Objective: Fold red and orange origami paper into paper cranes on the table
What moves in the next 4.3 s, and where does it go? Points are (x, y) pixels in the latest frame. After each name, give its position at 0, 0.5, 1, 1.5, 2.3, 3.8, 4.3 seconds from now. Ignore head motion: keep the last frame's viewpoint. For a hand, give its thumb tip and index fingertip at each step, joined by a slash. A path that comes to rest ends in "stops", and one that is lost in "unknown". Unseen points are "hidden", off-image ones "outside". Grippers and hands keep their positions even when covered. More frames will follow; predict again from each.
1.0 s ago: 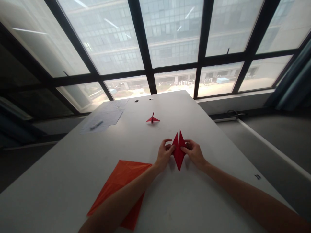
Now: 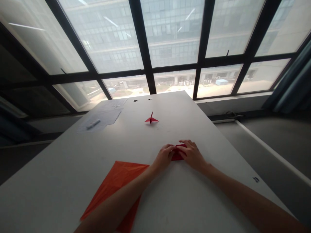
red origami paper sheet: (178, 153) (179, 154) (180, 155) (178, 155) (177, 155) (182, 159) (182, 159)
left hand: (174, 150)/(179, 149) (174, 154)/(178, 154) (175, 155)/(177, 153) (170, 153)/(172, 150) (179, 163)/(171, 149) (177, 159)/(179, 154) (178, 158)/(176, 150)
right hand: (181, 150)/(177, 148) (181, 148)/(178, 146) (183, 151)/(182, 155) (184, 154)/(181, 156) (183, 155)/(182, 157) (187, 151)/(183, 151) (184, 151)/(183, 149)

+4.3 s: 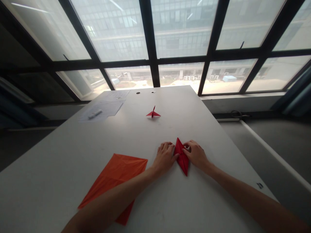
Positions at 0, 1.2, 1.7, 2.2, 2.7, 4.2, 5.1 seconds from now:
red origami paper sheet: (182, 156) (179, 156) (181, 152) (180, 150) (179, 149) (174, 140) (178, 145)
left hand: (178, 155)/(176, 147) (181, 155)/(180, 153) (176, 147)/(173, 137) (175, 146)/(179, 142) (175, 144)/(178, 144) (173, 143)/(171, 142) (174, 143)/(173, 141)
right hand: (184, 148)/(183, 146) (183, 148)/(182, 146) (183, 144)/(185, 141) (184, 143)/(187, 139) (185, 142)/(185, 140) (178, 153)/(177, 148) (181, 147)/(177, 147)

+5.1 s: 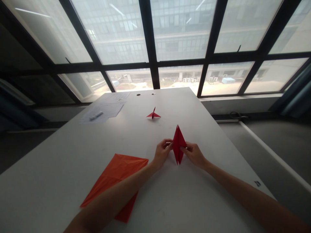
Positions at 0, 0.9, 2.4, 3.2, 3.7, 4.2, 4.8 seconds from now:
red origami paper sheet: (178, 145) (181, 149) (177, 136) (181, 146) (183, 146) (183, 137) (181, 156)
left hand: (174, 143)/(173, 142) (175, 144)/(175, 143) (166, 139)/(165, 138) (173, 142)/(165, 130) (171, 139)/(160, 131) (170, 140)/(164, 124) (180, 158)/(182, 145)
right hand: (181, 147)/(177, 147) (182, 145)/(183, 142) (191, 138)/(191, 136) (186, 144)/(189, 131) (190, 139)/(188, 136) (199, 129)/(197, 127) (186, 159)/(178, 153)

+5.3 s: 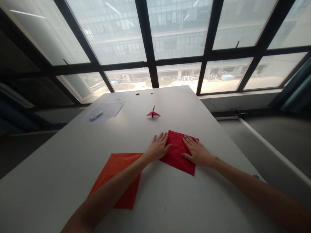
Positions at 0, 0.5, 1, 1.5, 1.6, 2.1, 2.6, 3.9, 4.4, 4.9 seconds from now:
red origami paper sheet: (179, 152) (181, 148) (182, 149) (180, 145) (180, 145) (182, 146) (179, 150) (180, 148) (183, 147) (182, 135)
left hand: (171, 145)/(169, 134) (173, 146)/(175, 137) (172, 144)/(174, 141) (174, 149)/(176, 139) (173, 148)/(176, 140) (172, 145)/(176, 144) (170, 144)/(176, 138) (176, 150)/(174, 145) (172, 143)/(173, 144) (169, 137)/(169, 141)
right hand: (183, 154)/(183, 139) (188, 141)/(182, 135) (191, 140)/(184, 135) (190, 142)/(188, 140) (190, 141)/(187, 138) (192, 138)/(190, 141) (181, 152)/(179, 145) (184, 144)/(181, 145) (188, 137)/(187, 135) (192, 132)/(195, 127)

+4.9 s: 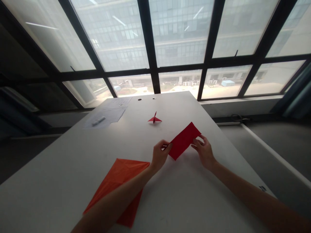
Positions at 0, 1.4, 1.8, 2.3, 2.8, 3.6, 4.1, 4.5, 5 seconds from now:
red origami paper sheet: (184, 141) (179, 155) (181, 159) (179, 155) (180, 158) (183, 159) (181, 158) (181, 157) (182, 153)
left hand: (171, 143)/(171, 147) (175, 152)/(175, 153) (177, 150)/(176, 153) (179, 152)/(175, 144) (178, 161)/(177, 140) (176, 155)/(180, 147) (177, 155)/(182, 151) (180, 163)/(177, 148) (181, 159)/(185, 152)
right hand: (194, 138)/(197, 133) (182, 160)/(180, 148) (186, 152)/(181, 149) (183, 154)/(182, 142) (186, 152)/(181, 145) (188, 150)/(184, 145) (189, 158)/(184, 160) (189, 159)/(185, 161) (188, 161)/(181, 157)

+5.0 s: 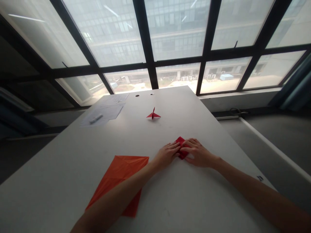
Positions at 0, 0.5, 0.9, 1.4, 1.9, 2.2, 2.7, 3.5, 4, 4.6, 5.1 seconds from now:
red origami paper sheet: (181, 148) (181, 147) (181, 146) (182, 145) (182, 145) (182, 148) (181, 152) (179, 147) (178, 145) (179, 143) (178, 142)
left hand: (180, 154)/(184, 147) (178, 149)/(183, 144) (181, 159)/(182, 144) (181, 161)/(182, 145) (180, 155)/(178, 142) (177, 149)/(180, 148) (177, 151)/(174, 145) (173, 147)/(176, 148) (175, 148)/(176, 149) (176, 153)/(178, 143) (171, 145)/(173, 145)
right hand: (187, 156)/(180, 152) (186, 146)/(185, 146) (186, 144)/(184, 142) (186, 144)/(180, 141) (185, 145)/(181, 143) (186, 146)/(184, 142) (185, 150)/(180, 141) (184, 152)/(181, 153) (183, 147)/(183, 149) (184, 146)/(182, 146) (184, 149)/(183, 146)

